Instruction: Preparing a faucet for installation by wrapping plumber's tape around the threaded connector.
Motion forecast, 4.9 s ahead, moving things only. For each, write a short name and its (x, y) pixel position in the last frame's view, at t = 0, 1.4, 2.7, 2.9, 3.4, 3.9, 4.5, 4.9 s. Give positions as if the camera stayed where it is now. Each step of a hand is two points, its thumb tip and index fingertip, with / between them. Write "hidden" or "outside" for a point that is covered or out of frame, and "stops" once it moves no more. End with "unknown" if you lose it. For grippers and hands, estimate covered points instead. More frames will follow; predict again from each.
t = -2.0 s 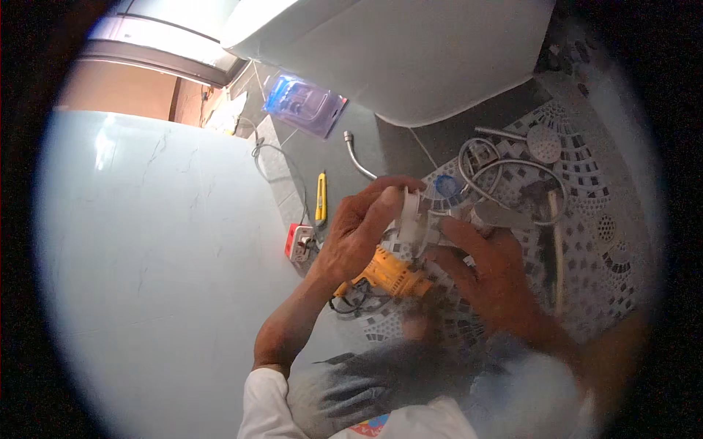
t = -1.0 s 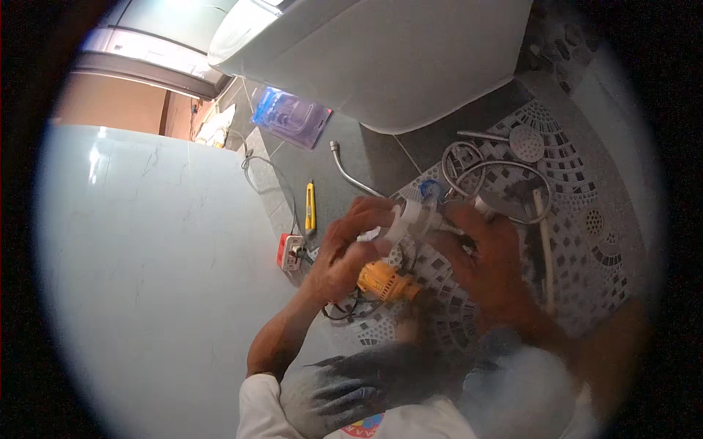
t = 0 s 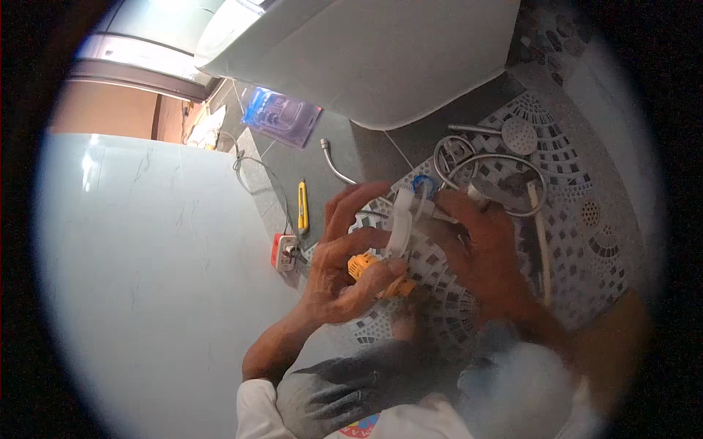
steel two-way faucet: (453, 215) (437, 230) (433, 247) (427, 253) (423, 254) (430, 248) (419, 258) (426, 260)
white plumber's tape roll: (401, 223) (391, 205) (378, 212) (383, 214) (380, 218) (384, 232) (380, 230) (375, 231)
left hand: (397, 267)/(397, 247) (403, 235)/(400, 211) (379, 222)/(383, 214) (379, 221)/(389, 208) (380, 217)/(384, 225) (378, 232)/(382, 235) (383, 235)/(369, 236) (392, 233)/(390, 231)
right hand: (427, 227)/(435, 203) (418, 247)/(420, 216) (442, 219)/(424, 217) (427, 244)/(414, 232) (411, 238)/(406, 229) (418, 245)/(421, 231) (418, 244)/(416, 248) (426, 242)/(420, 247)

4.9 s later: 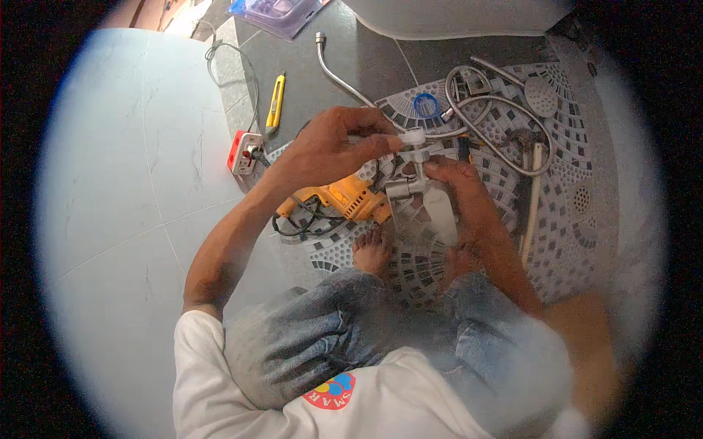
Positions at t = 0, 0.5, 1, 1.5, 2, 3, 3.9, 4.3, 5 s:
steel two-way faucet: (420, 187) (433, 186) (424, 195) (430, 207) (434, 214) (443, 146) (442, 191) (430, 200) (444, 190)
white plumber's tape roll: (371, 136) (384, 139) (357, 142) (371, 152) (376, 151) hidden (391, 142) (411, 149) (412, 167)
left hand: (395, 143)/(387, 141) (396, 140)/(395, 143) (391, 154)/(376, 154) (405, 169)/(418, 148) (416, 168)/(424, 162) (434, 121)/(420, 119) (401, 123)/(401, 134) (423, 146)/(417, 144) (390, 188)/(406, 165)
right hand: (426, 166)/(414, 170) (440, 157)/(419, 153) (434, 173)/(413, 168) (431, 185)/(403, 184) (450, 183)/(427, 169) (426, 156)/(445, 133) (431, 187)/(438, 169) (407, 218)/(404, 190) (440, 181)/(444, 158)

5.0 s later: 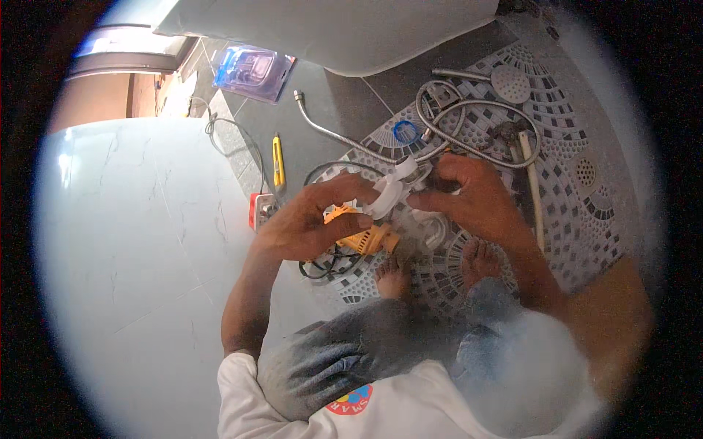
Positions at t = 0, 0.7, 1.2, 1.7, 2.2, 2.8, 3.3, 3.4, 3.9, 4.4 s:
steel two-way faucet: (426, 212) (412, 224) (419, 219) (417, 217) (420, 231) (420, 222) (426, 220) (426, 219) (414, 221) (420, 223)
white plumber's tape roll: (383, 202) (388, 183) (385, 196) (373, 188) (399, 190) (386, 190) (378, 203) (371, 202) (396, 173) (365, 199)
left hand: (366, 225)/(379, 201) (396, 183)/(398, 185) (375, 230)/(379, 207) (373, 184)/(386, 180) (394, 219)/(393, 202) (386, 178)/(396, 175) (365, 225)/(376, 213) (354, 224)/(373, 205) (403, 188)/(404, 184) (358, 222)/(374, 195)
right hand: (418, 205)/(420, 182) (395, 244)/(397, 226) (406, 215)/(417, 199) (406, 234)/(415, 214) (404, 219)/(409, 201) (403, 240)/(406, 218) (411, 211)/(421, 192) (413, 211)/(424, 190) (399, 241)/(403, 220) (410, 212)/(421, 195)

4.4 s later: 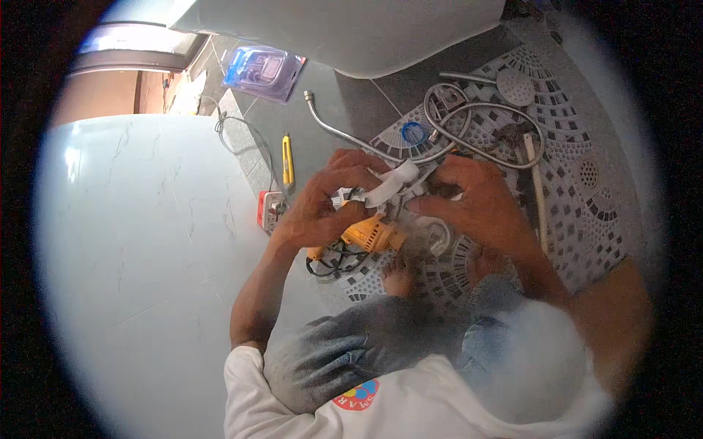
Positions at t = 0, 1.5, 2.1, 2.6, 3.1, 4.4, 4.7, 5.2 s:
steel two-way faucet: (428, 217) (442, 156) (450, 167) (437, 207) (416, 226) (417, 223) (421, 232) (434, 199)
white plumber's tape roll: (376, 194) (449, 222) (407, 193) (362, 182) (395, 184) (396, 185) (411, 174) (373, 189)
left hand: (368, 216)/(384, 190) (406, 255)/(447, 227) (382, 226)/(398, 190) (364, 206)/(375, 172) (403, 168)/(410, 174) (395, 161)/(411, 174) (416, 201)/(416, 187) (368, 200)/(379, 188)
right hand: (419, 207)/(429, 192) (438, 183)/(443, 155) (434, 174)/(440, 155) (429, 200)/(433, 183) (406, 244)/(405, 220) (405, 239)/(410, 219) (406, 223)/(412, 207) (422, 209)/(436, 190)

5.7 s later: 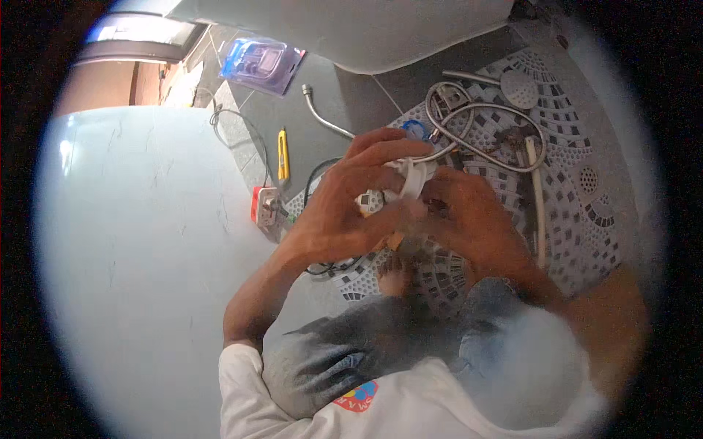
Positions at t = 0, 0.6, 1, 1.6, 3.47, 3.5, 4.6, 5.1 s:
steel two-way faucet: (434, 206) (433, 212) (432, 209) (429, 201) (429, 218) (428, 218) (419, 229) (425, 201)
white plumber's tape roll: (413, 181) (377, 188) (415, 180) (360, 184) (363, 190) (362, 192) (369, 188) (350, 191)
left hand: (415, 214)/(409, 193) (379, 202)/(396, 179) (415, 209)/(414, 196) (361, 205)/(376, 178) (374, 212)/(380, 184) (369, 209)/(379, 181) (361, 190)/(368, 183) (389, 196)/(382, 147)
right hand: (413, 225)/(419, 203) (421, 226)/(431, 207) (412, 221)/(421, 201) (424, 201)/(438, 188) (420, 212)/(418, 185) (419, 213)/(416, 188) (412, 223)/(408, 199) (411, 203)/(418, 176)

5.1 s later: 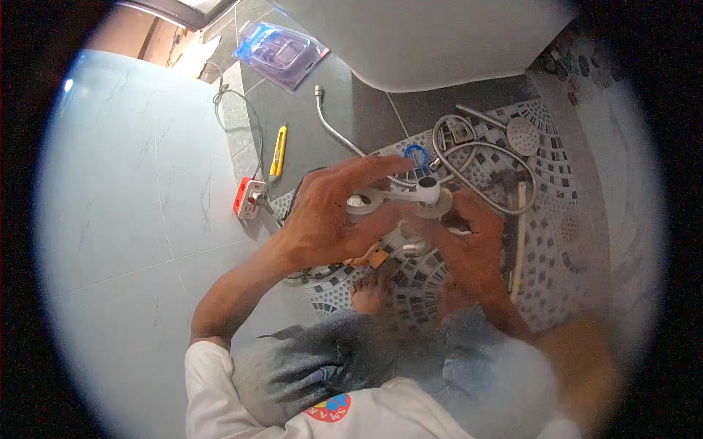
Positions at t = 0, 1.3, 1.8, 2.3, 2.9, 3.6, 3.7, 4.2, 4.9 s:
steel two-way faucet: (428, 225) (423, 226) (418, 240) (407, 252) (428, 231) (446, 223) (446, 222) (438, 229) (455, 232)
white plumber's tape roll: (362, 201) (378, 189) (380, 190) (372, 212) (377, 188) (382, 168) (375, 169) (363, 172) (381, 174)
left hand: (400, 215)/(404, 165) (407, 207)/(413, 175) (408, 202)/(411, 185) (386, 230)/(395, 207) (401, 228)/(417, 211) (398, 160)/(410, 176) (383, 128)/(406, 173) (355, 125)/(399, 174) (389, 147)/(389, 173)
right hand: (415, 224)/(425, 200) (414, 219)/(411, 194) (437, 213)/(412, 210) (397, 229)/(392, 209) (416, 235)/(425, 218) (459, 193)/(441, 198) (460, 196)/(441, 200) (448, 210)/(432, 208) (463, 215)/(447, 205)

